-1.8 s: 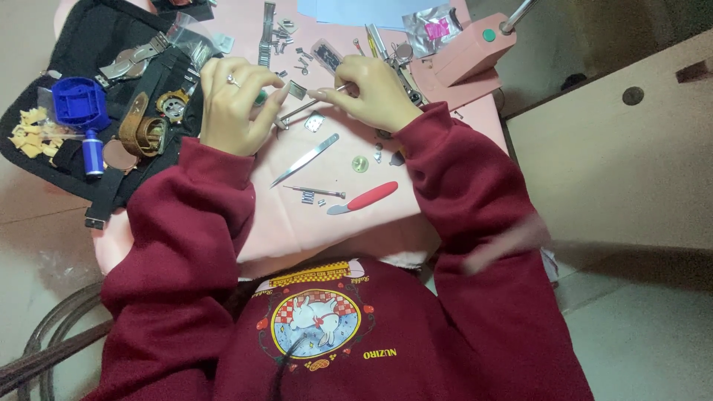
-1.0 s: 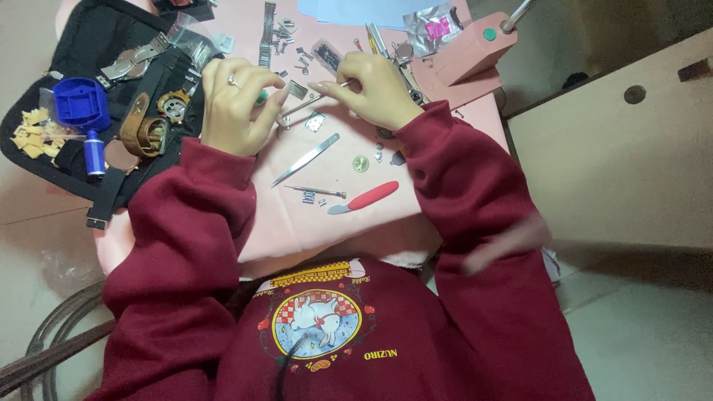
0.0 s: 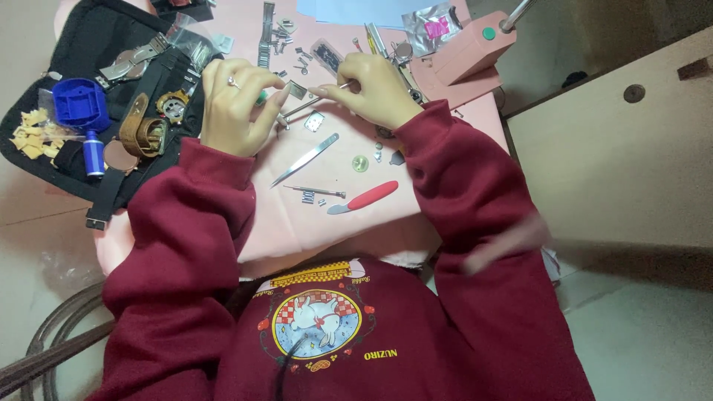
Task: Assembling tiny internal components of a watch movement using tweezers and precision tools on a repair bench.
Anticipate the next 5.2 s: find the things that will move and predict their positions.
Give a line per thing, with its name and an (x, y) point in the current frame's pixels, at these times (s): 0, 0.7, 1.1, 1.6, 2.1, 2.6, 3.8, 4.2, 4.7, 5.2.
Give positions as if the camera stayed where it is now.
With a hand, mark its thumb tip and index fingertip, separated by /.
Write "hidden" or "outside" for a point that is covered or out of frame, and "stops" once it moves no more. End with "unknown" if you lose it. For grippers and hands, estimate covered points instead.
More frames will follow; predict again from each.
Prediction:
left hand: (285, 89)/(280, 88) (278, 85)/(275, 87) (276, 83)/(275, 87) (277, 83)/(275, 87) (281, 84)/(276, 88) (277, 87)/(275, 90) (255, 78)/(254, 83) stops

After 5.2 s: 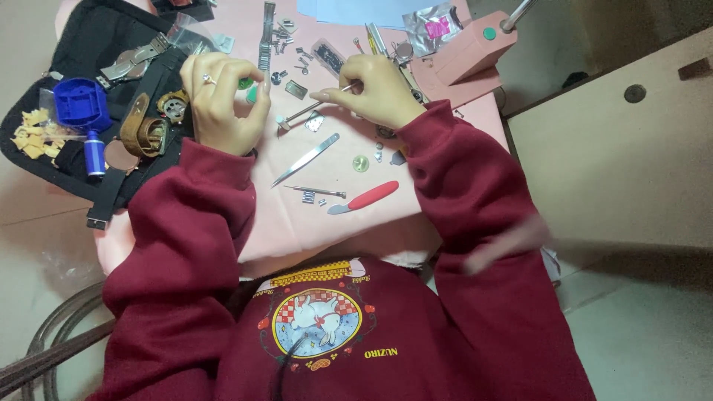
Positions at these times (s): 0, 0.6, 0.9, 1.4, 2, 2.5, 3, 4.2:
small metal watchmaker's hammer: (315, 105) (324, 76) (321, 74) (323, 78) (323, 78) (316, 103) stops
left hand: (258, 81)/(258, 83) (278, 120)/(270, 109) (281, 143)/(279, 116) (286, 138)/(281, 123) (283, 136)/(280, 123) (281, 136)/(278, 120) (283, 134)/(275, 122) (284, 133)/(268, 115)
right hand: (314, 98)/(354, 97) (328, 66)/(368, 77) (328, 64)/(367, 75) (327, 67)/(367, 78) (326, 68)/(367, 79) (317, 94)/(352, 93) stops

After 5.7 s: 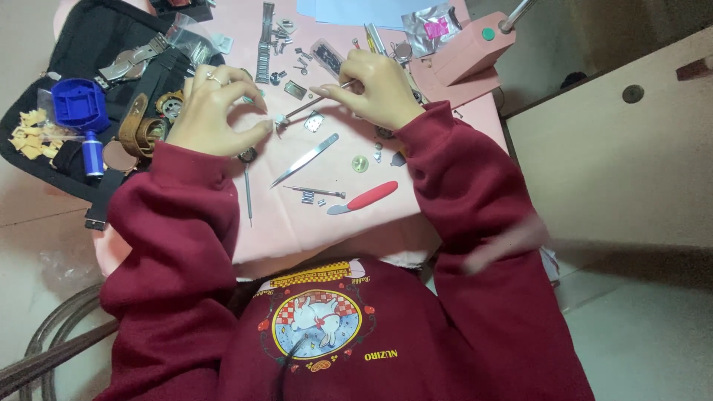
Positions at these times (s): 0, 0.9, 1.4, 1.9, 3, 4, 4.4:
tiny silver watch band link: (278, 128) (281, 126) (279, 126) (279, 125) (276, 127) (284, 111) hidden
left hand: (273, 124)/(259, 115) (283, 132)/(273, 117) (279, 131)/(263, 114) (281, 128)/(268, 117) (272, 130)/(265, 126) (285, 111)/(274, 110) (284, 124)/(273, 122)
right hand: (317, 92)/(350, 92) (317, 89)/(352, 92) (317, 89)/(352, 91) (317, 89)/(353, 92) (317, 89)/(353, 92) (322, 74)/(363, 85) (316, 85)/(355, 90)

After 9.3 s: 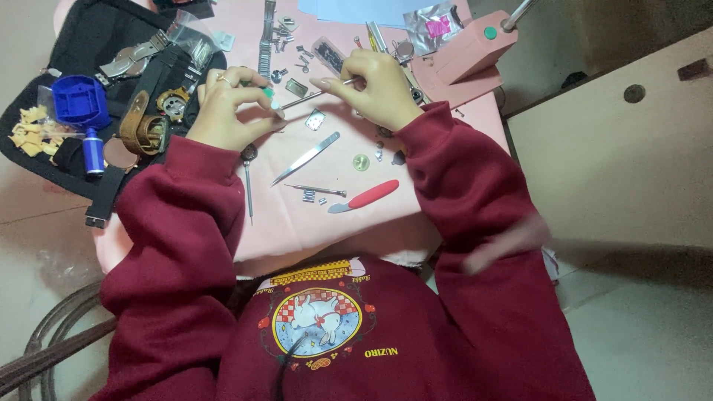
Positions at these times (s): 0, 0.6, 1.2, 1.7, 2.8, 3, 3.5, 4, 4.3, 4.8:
small metal watchmaker's hammer: (312, 95) (311, 93) (312, 100) (314, 123) (314, 124) (314, 123) (314, 123) (314, 123) (314, 123) (313, 98)
tiny silver watch band link: (280, 115) (279, 115) (279, 116) (280, 117) (277, 111) (277, 111) hidden hidden hidden (278, 129)
left hand: (284, 122)/(271, 119) (285, 123)/(271, 119) (283, 121)/(274, 119) (285, 123)/(276, 120) (282, 116)/(270, 117) (283, 117)/(269, 119) (287, 119)/(270, 118) (287, 117)/(273, 116) (286, 118)/(274, 116) (265, 88)/(260, 88)
right hand: (316, 84)/(356, 91) (316, 82)/(355, 90) (315, 90)/(349, 91) (312, 110)/(343, 105) (313, 112)/(344, 106) (314, 112)/(344, 106) (314, 112)/(344, 106) (314, 112)/(344, 106) (314, 112)/(344, 106) (317, 86)/(350, 91)

